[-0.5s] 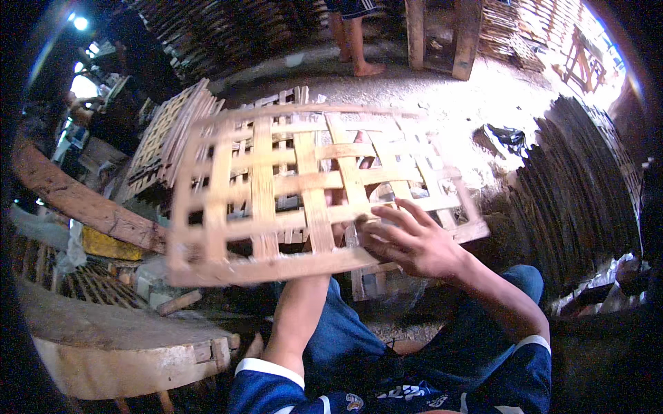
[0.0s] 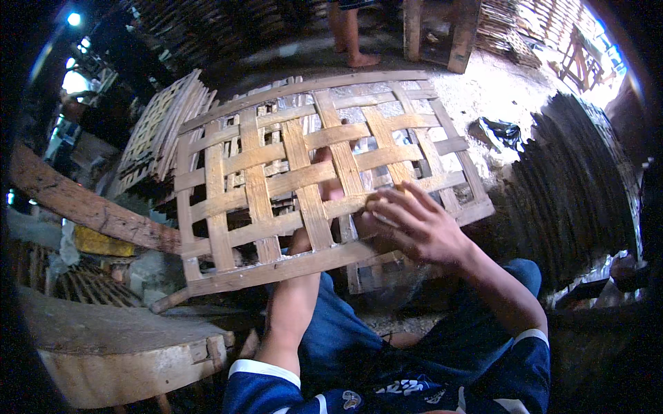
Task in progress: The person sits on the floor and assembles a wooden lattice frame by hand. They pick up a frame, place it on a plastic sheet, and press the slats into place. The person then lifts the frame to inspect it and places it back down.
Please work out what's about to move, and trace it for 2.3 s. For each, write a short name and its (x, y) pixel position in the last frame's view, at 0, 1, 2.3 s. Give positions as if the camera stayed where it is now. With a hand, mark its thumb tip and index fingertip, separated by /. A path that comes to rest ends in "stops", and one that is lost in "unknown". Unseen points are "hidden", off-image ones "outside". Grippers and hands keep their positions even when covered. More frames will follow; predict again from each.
woven wooden lattice frame: (321, 176) (384, 193) (385, 205)
left hand: (314, 139)/(324, 132) (343, 210)/(328, 209) (381, 248)/(365, 209)
right hand: (390, 238)/(365, 222) (436, 185)/(445, 185) (414, 227)/(433, 195)

